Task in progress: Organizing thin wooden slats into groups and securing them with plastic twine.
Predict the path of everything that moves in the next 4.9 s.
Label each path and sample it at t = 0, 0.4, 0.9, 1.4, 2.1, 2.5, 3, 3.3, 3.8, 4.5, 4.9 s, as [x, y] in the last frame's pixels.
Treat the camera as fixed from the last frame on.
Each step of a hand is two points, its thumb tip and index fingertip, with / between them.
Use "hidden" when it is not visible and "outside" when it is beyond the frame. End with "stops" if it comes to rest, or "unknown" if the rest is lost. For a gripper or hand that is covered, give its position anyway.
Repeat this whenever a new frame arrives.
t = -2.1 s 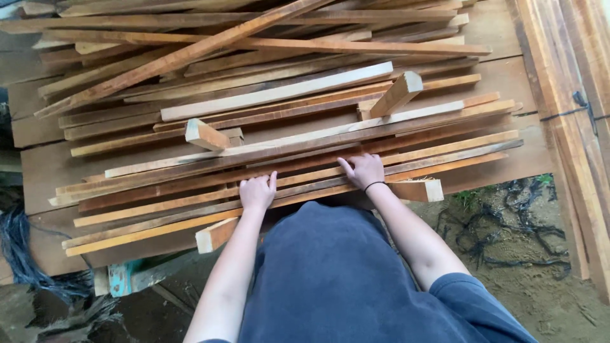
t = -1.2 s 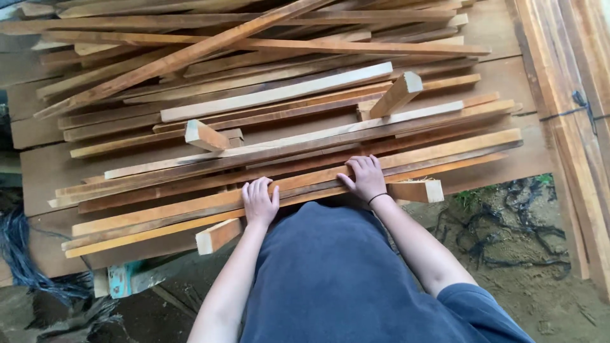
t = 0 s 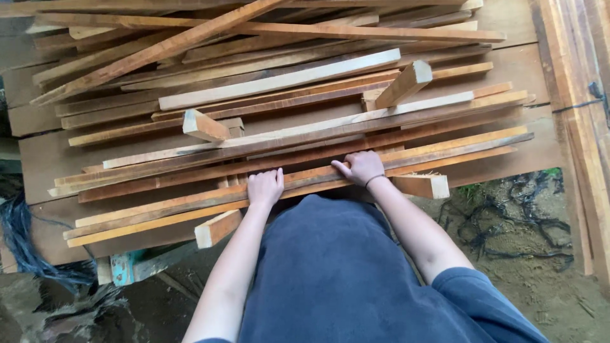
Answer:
brown wooden slat: [291, 142] [291, 142] [291, 142] [291, 142] [291, 142] [291, 142] [291, 142] [290, 143] [293, 143] [309, 183] [304, 195]
reddish wooden slat: [297, 157] [298, 162] [304, 169] stops
left hand: [280, 171]/[275, 180] [284, 175]/[270, 161] [278, 171]/[273, 170] [277, 168]/[270, 177] [277, 168]/[268, 166] [275, 166]/[272, 171] [274, 159]/[265, 143] [270, 158]/[263, 146] [265, 162]/[265, 149] [271, 202]/[270, 190] [273, 211]/[272, 200]
right hand: [336, 165]/[349, 165] [337, 165]/[345, 143] [340, 166]/[344, 153] [337, 158]/[348, 158] [338, 159]/[348, 148] [337, 165]/[343, 155] [338, 147]/[346, 126] [340, 141]/[342, 129] [340, 143]/[342, 129] [355, 179]/[354, 167] [353, 190]/[350, 178]

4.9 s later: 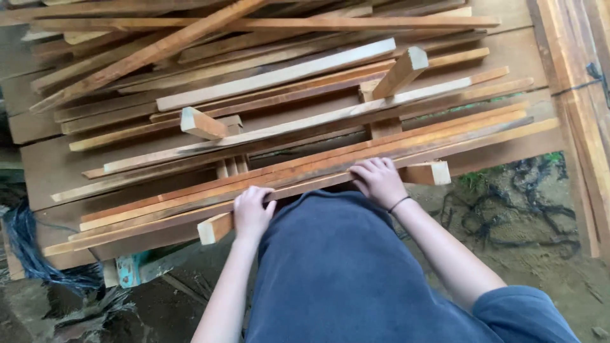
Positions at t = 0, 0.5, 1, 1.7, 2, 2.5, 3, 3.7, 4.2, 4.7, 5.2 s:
short pale wooden slat: [288, 126] [288, 126] [292, 128] [298, 176] [303, 178] stops
long tan wooden slat: [291, 139] [291, 139] [291, 139] [291, 139] [291, 139] [299, 137] [309, 148] [303, 167] [304, 166] [309, 167] [310, 167]
left hand: [274, 204]/[273, 193] [288, 194]/[278, 182] [270, 140]/[265, 131] [277, 180]/[273, 182] [278, 151]/[263, 134] [271, 154]/[266, 140] [273, 165]/[268, 154] [284, 177]/[271, 172] [295, 179]/[272, 171] [284, 176]/[275, 174] [289, 144]/[270, 131]
right hand: [355, 181]/[351, 169] [343, 182]/[346, 165] [334, 124]/[335, 113] [342, 174]/[344, 161] [332, 137]/[337, 116] [340, 143]/[342, 125] [344, 144]/[346, 132] [340, 163]/[348, 152] [337, 168]/[344, 152] [337, 162]/[344, 157] [328, 132]/[338, 114]

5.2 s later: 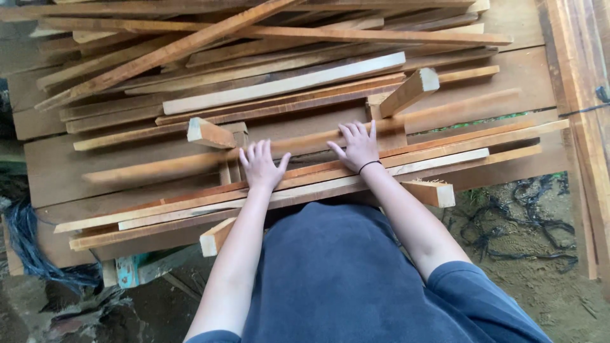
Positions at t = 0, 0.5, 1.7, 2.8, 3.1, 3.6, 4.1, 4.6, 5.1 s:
short pale wooden slat: [305, 190] [305, 190] [301, 192] [294, 160] [297, 164] [293, 162] [294, 162] [294, 160] [314, 144]
long tan wooden slat: [311, 178] [311, 178] [307, 182] [298, 152] [301, 157] [296, 154] [296, 156] [298, 154] [327, 125]
orange slat with pointed end: [303, 143] [306, 162] [305, 174] [298, 142] [302, 149] [298, 145] [298, 147] [301, 145] [331, 113]
brown wooden slat: [307, 197] [307, 197] [303, 200] [296, 169] [299, 174] [294, 171] [294, 173] [297, 170] [326, 143]
left hand: [288, 156]/[269, 142] [276, 157]/[269, 167] [278, 210]/[275, 173] [288, 183]/[292, 194] [274, 149]/[273, 167] [274, 158]/[270, 172] [302, 151]/[286, 136] [301, 149]/[286, 134] [170, 137]/[163, 128]
right hand: [329, 144]/[339, 126] [330, 150]/[346, 151] [350, 193]/[338, 160] [347, 161]/[334, 126] [348, 151]/[338, 133] [351, 166]/[337, 130] [352, 162]/[338, 129] [343, 167]/[337, 126] [190, 153]/[189, 149]

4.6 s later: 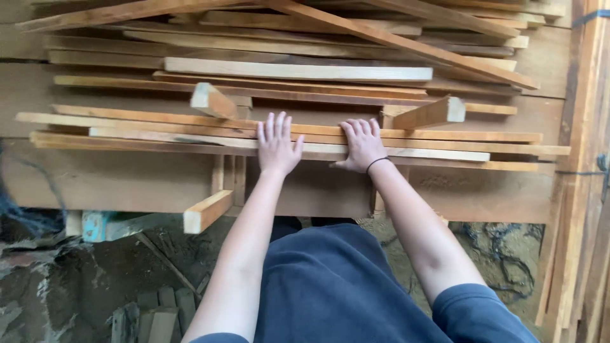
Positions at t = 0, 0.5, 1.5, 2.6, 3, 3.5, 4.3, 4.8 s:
short pale wooden slat: [290, 147] [326, 149] stops
long tan wooden slat: [294, 138] [329, 140] stops
orange slat with pointed end: [298, 129] [331, 131] stops
brown wooden slat: [290, 155] [321, 158] stops
strand of dark plastic twine: [48, 177] [48, 177] [63, 169] [140, 150] [194, 140] [211, 112] [254, 151] [204, 135]
left hand: [300, 138]/[288, 119] [160, 100]/[154, 88] [62, 203]/[67, 201] [130, 124]/[148, 123] [209, 146]/[220, 150] [202, 166]/[215, 156] [210, 163]/[215, 154] [203, 161]/[211, 159]
right hand: [339, 166]/[343, 123] [180, 122]/[180, 117] [65, 169]/[77, 153] [157, 147]/[158, 144] [171, 108]/[167, 109] [207, 107]/[209, 106] [220, 113]/[223, 115] [205, 104]/[215, 108]

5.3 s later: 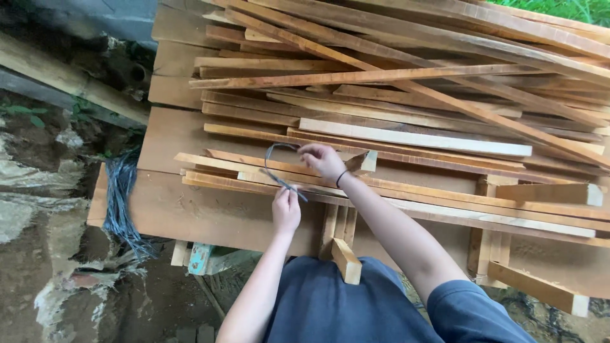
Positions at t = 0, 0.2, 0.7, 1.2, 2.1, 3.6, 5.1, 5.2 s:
strand of dark plastic twine: [272, 167] [278, 164] [287, 157] [290, 166] [305, 170] [306, 181] [308, 172] [307, 171]
left hand: [294, 190]/[301, 190] [291, 178]/[302, 178] [293, 164]/[303, 164] [297, 170]/[300, 173] [306, 167]/[305, 166] [305, 196]/[306, 209] [293, 158]/[285, 164] [298, 147]/[286, 158]
right hand: [305, 157]/[298, 151] [307, 151]/[306, 140] [312, 141]/[304, 135] [304, 168]/[302, 167] [306, 160]/[307, 157] [311, 159]/[312, 164] [308, 164]/[309, 160] [307, 165]/[306, 165]

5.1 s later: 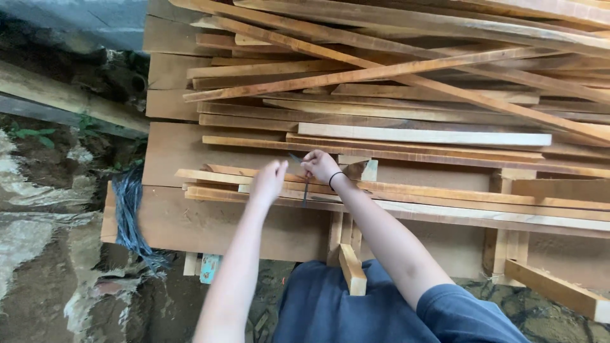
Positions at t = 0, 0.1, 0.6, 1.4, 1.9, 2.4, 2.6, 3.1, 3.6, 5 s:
left hand: [287, 162]/[281, 168] [291, 151]/[281, 163] [290, 152]/[293, 148] [305, 171]/[304, 170] [303, 170]/[302, 172] [303, 169]/[303, 169] [295, 162]/[295, 163] [292, 162]/[286, 154] [260, 204]/[251, 198] [123, 223]/[120, 223]
right hand: [304, 166]/[305, 161] [304, 167]/[303, 167] [305, 167]/[304, 172] [307, 164]/[305, 165] [309, 170]/[308, 168] [312, 171]/[307, 167] [320, 187]/[317, 186] [327, 179]/[320, 168] [298, 186]/[288, 162] [136, 225]/[135, 216]

